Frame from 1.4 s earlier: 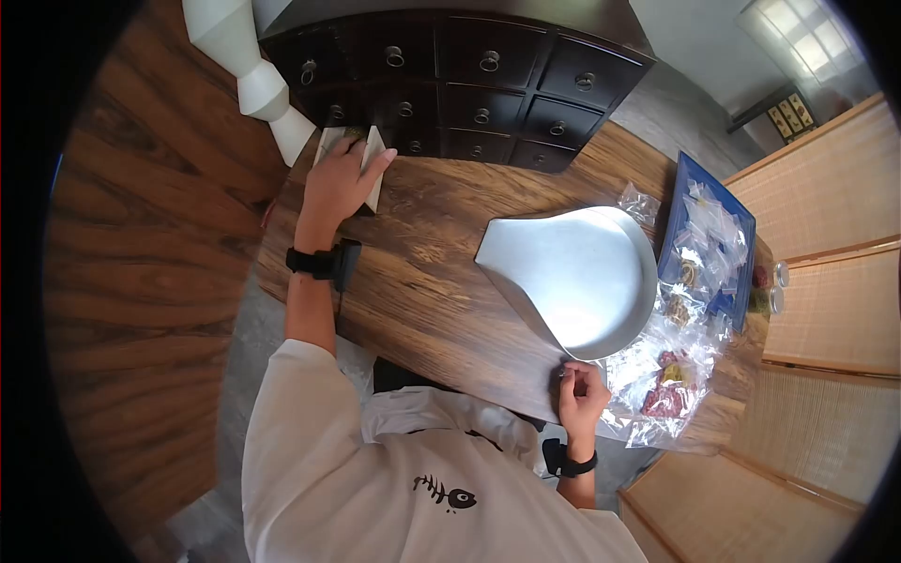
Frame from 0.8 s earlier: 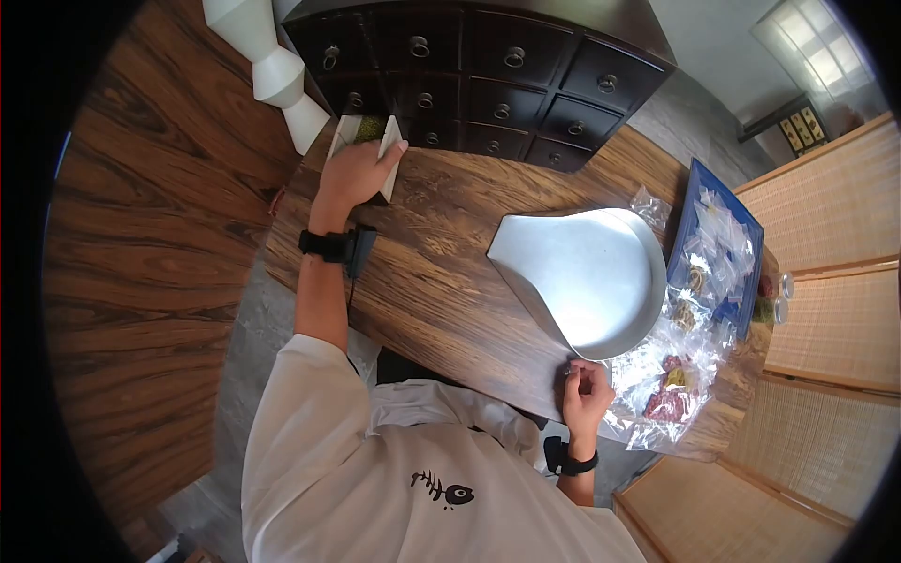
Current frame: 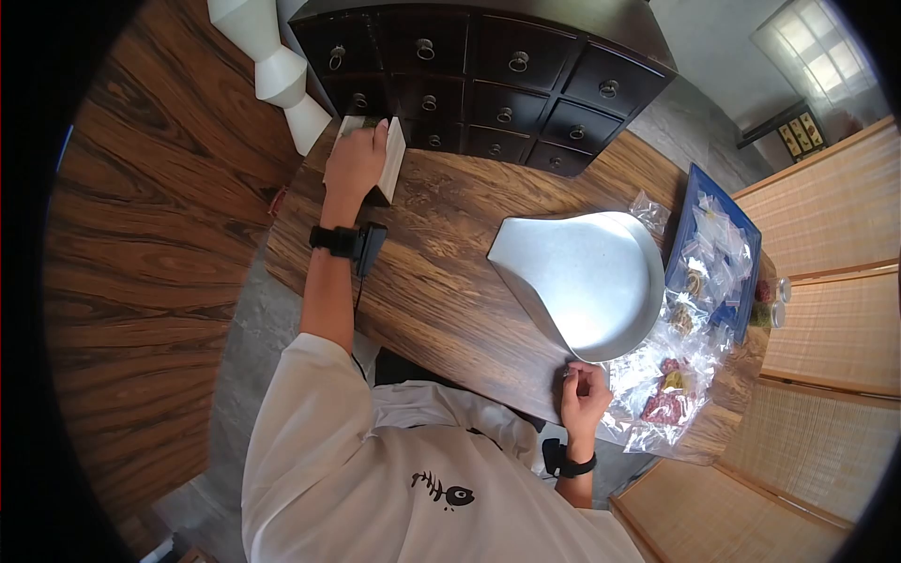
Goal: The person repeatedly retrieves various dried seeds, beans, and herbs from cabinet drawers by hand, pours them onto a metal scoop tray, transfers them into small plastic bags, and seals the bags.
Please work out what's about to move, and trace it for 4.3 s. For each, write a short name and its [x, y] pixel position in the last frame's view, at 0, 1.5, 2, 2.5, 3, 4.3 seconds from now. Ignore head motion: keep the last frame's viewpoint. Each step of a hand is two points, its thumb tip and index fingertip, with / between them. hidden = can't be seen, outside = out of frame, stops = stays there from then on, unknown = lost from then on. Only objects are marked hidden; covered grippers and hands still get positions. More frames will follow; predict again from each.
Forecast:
small wooden drawer of green beans: [370, 158] [370, 158] [370, 158] [370, 158] [370, 158] [396, 139]
handful of green mung beans: hidden [608, 262] [624, 291] [632, 302] [640, 312] [640, 312]
left hand: [384, 120]/[377, 143] [589, 234]/[594, 245] [605, 256]/[619, 284] [613, 258]/[622, 285] [633, 267]/[633, 289] [343, 146]/[363, 131]

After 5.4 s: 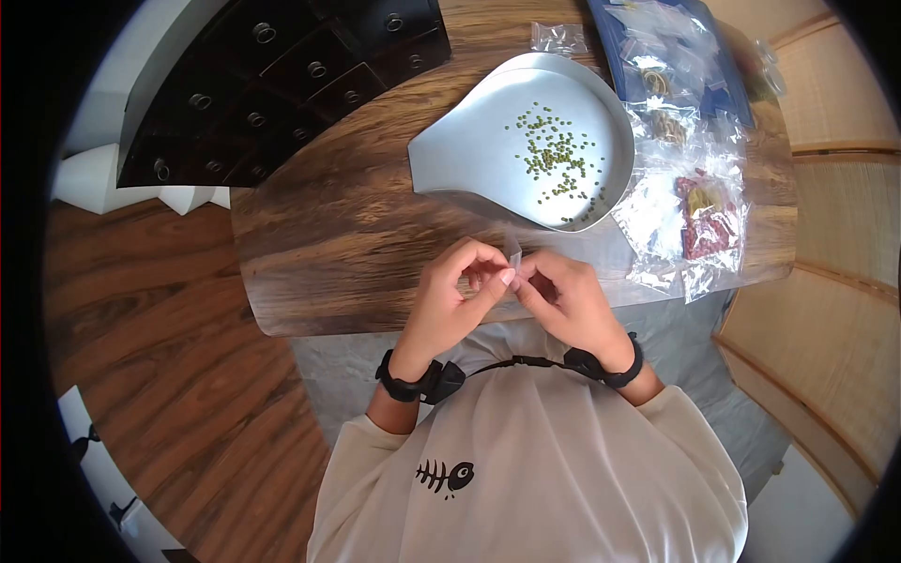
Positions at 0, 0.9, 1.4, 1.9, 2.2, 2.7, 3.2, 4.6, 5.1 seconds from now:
small clear zip bag: [512, 260] [514, 275] [507, 267] [508, 265] [507, 261] [518, 254] [523, 290] [519, 290] [429, 223]
left hand: [506, 273]/[502, 265] [504, 281]/[502, 276] [508, 286]/[506, 278] [505, 291]/[497, 289] [505, 295]/[501, 291] [516, 295]/[511, 267] [532, 315]/[534, 257] [536, 305]/[532, 257] [446, 225]/[427, 205]
right hand: [515, 285]/[520, 279] [531, 264]/[530, 260] [523, 278]/[524, 273] [533, 276]/[543, 264] [529, 279]/[540, 259] [532, 266]/[542, 251] [520, 291]/[524, 278] [526, 282]/[530, 282] [584, 219]/[622, 195]

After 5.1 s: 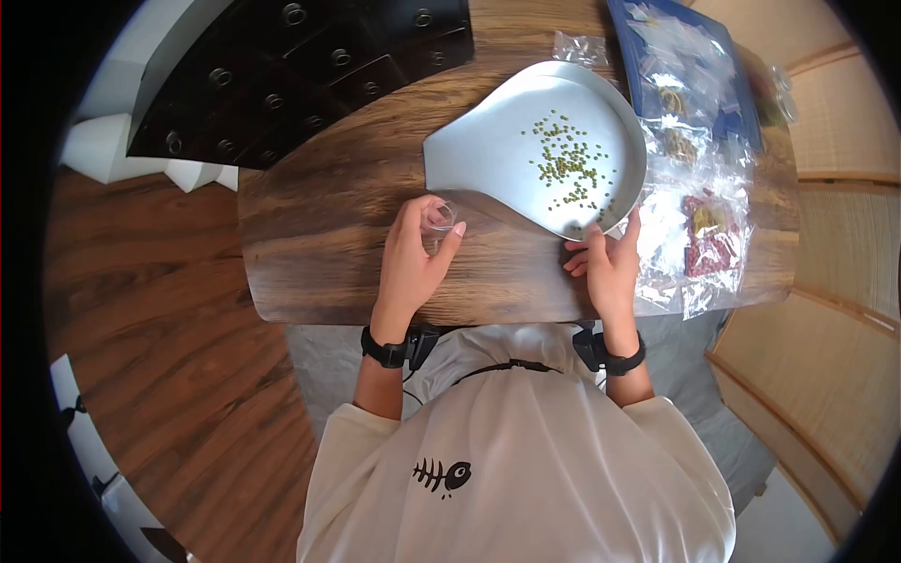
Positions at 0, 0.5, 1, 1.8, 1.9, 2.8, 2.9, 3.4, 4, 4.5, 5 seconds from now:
metal scoop tray: [548, 149] [555, 150] [559, 153] [567, 144] [569, 142] [561, 125] [547, 123] [577, 123] [532, 146] [513, 152] [515, 151]
handful of green mung beans: [567, 160] [579, 157] [583, 164] [554, 211] [535, 230] [480, 242] [471, 241] hidden hidden hidden [513, 277]
small clear zip bag: [439, 221] [426, 228] [428, 229] [430, 217] [431, 217] [433, 213] [436, 211] [428, 214] [419, 251] [470, 273] [510, 279]
left hand: [457, 224]/[439, 202] [441, 228]/[424, 210] [451, 228]/[430, 204] [452, 216]/[430, 193] [450, 217]/[430, 191] [461, 201]/[433, 179] [459, 200]/[438, 179] [456, 207]/[431, 189] [427, 253]/[431, 215] [469, 290]/[497, 247] [506, 240]/[503, 234]
right hand: [592, 229]/[629, 209] [627, 239]/[655, 203] [633, 245]/[663, 206] [635, 252]/[679, 209] [635, 253]/[682, 209] [628, 282]/[668, 243] [613, 291]/[666, 239] [649, 264]/[680, 224] [593, 225]/[584, 227] [574, 231]/[573, 249] [509, 301]/[520, 267]

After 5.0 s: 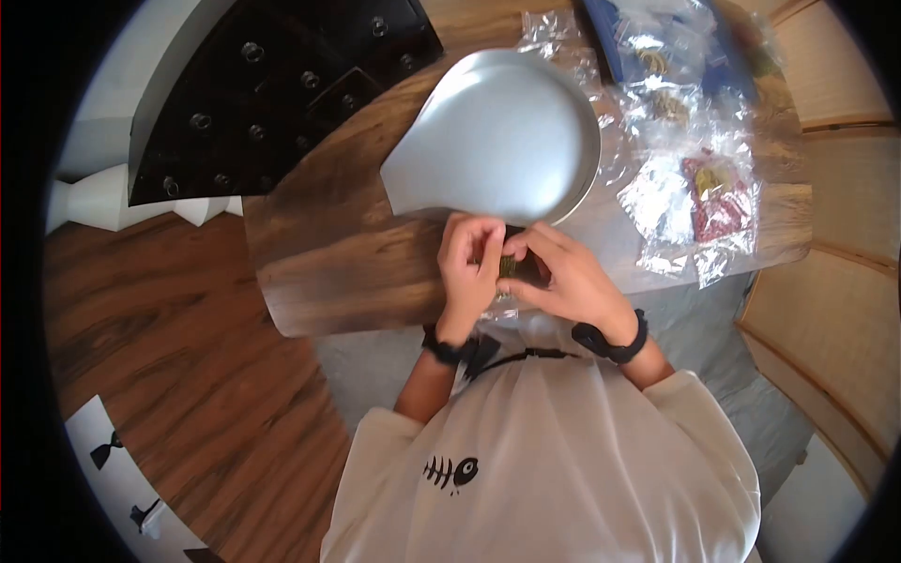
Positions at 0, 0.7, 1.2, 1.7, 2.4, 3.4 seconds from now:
handful of green mung beans: [507, 265] [494, 269] [546, 264] [611, 258] hidden hidden
small clear zip bag: [507, 267] [498, 271] [523, 289] [616, 253] [654, 194] hidden
left hand: [499, 229]/[495, 223] [502, 270]/[502, 254] [518, 290]/[510, 285] [442, 265]/[436, 266] [336, 169]/[319, 152] [330, 130]/[307, 140]
right hand: [507, 290]/[514, 254] [520, 301]/[521, 292] [535, 295]/[537, 282] [641, 253]/[646, 259] [650, 182]/[644, 172] [585, 237]/[581, 233]

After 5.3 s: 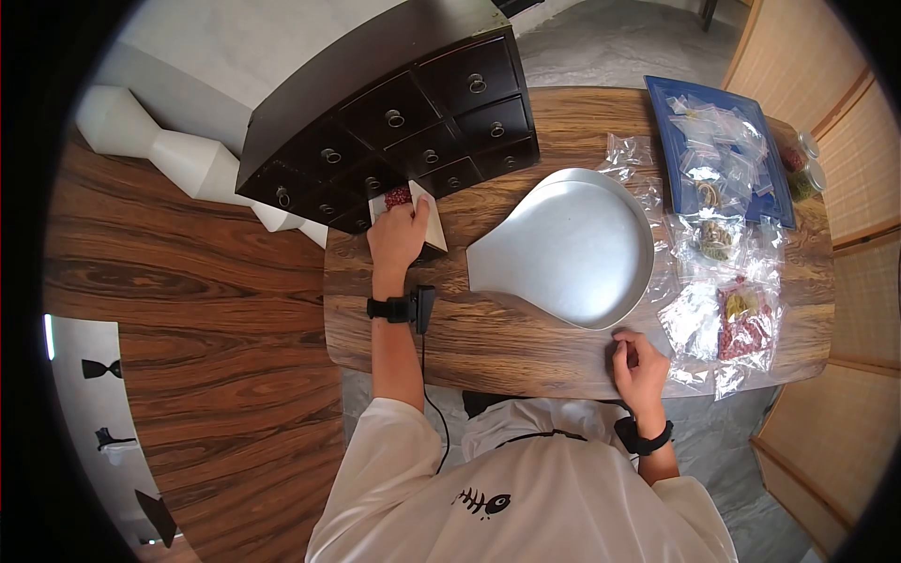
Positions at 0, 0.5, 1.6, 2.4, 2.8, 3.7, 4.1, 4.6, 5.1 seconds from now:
small wooden drawer of red beans: [408, 220] [408, 220] [408, 220] [408, 220] [408, 220] [404, 201] stops
handful of red beans: hidden hidden [551, 241] [582, 243] stops
small clear zip bag: hidden hidden hidden hidden hidden [682, 356] [655, 350] [608, 350] [593, 347]
left hand: [424, 197]/[416, 219] [413, 183]/[410, 203] [568, 214]/[560, 233] [560, 199]/[600, 220] [533, 208]/[571, 216] [401, 215]/[415, 193] [544, 330]/[551, 336] [591, 367]/[584, 366] [582, 363]/[576, 369]
right hand: [623, 343]/[621, 339] [623, 343]/[622, 339] [625, 343]/[624, 337] [624, 342]/[624, 336] [625, 345]/[624, 337] [668, 364]/[686, 370] [645, 363]/[649, 364] [595, 375]/[605, 373] [609, 363]/[620, 360]

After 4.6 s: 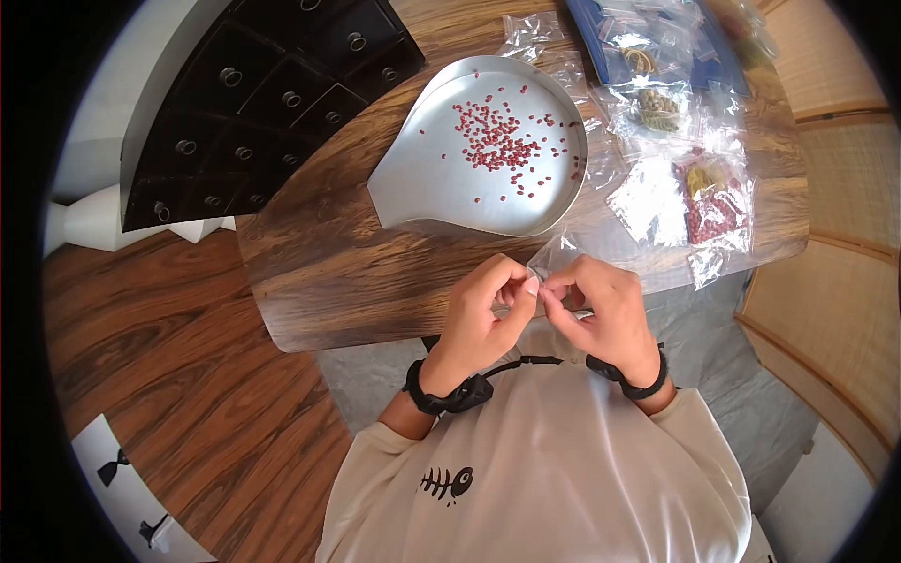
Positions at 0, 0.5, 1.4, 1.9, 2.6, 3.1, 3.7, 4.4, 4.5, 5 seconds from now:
metal scoop tray: [487, 149] [487, 149] [487, 149] [487, 149] [487, 149] [486, 149] [503, 140] [524, 138] [527, 137] [536, 129]
handful of red beans: [496, 141] [496, 141] [496, 141] [496, 141] [496, 141] [496, 141] [510, 129] [532, 133] [535, 134] [536, 229]
small clear zip bag: [553, 259] [533, 259] [535, 240] [532, 257] [530, 290] [467, 269] [376, 263] [392, 248] [393, 248] [401, 243]
left hand: [537, 285]/[528, 285] [525, 282]/[518, 291] [543, 288]/[533, 285] [521, 286]/[511, 299] [542, 318]/[536, 256] [488, 274]/[470, 243] [389, 253]/[372, 243] [413, 244]/[395, 228] [415, 243]/[398, 227] [426, 239]/[406, 221]
right hand: [545, 293]/[557, 289] [558, 275]/[570, 270] [541, 270]/[566, 279] [549, 261]/[571, 273] [527, 296]/[554, 304] [572, 216]/[603, 190] [573, 219]/[606, 182] [605, 225]/[641, 178] [608, 225]/[645, 177] [620, 229]/[662, 172]

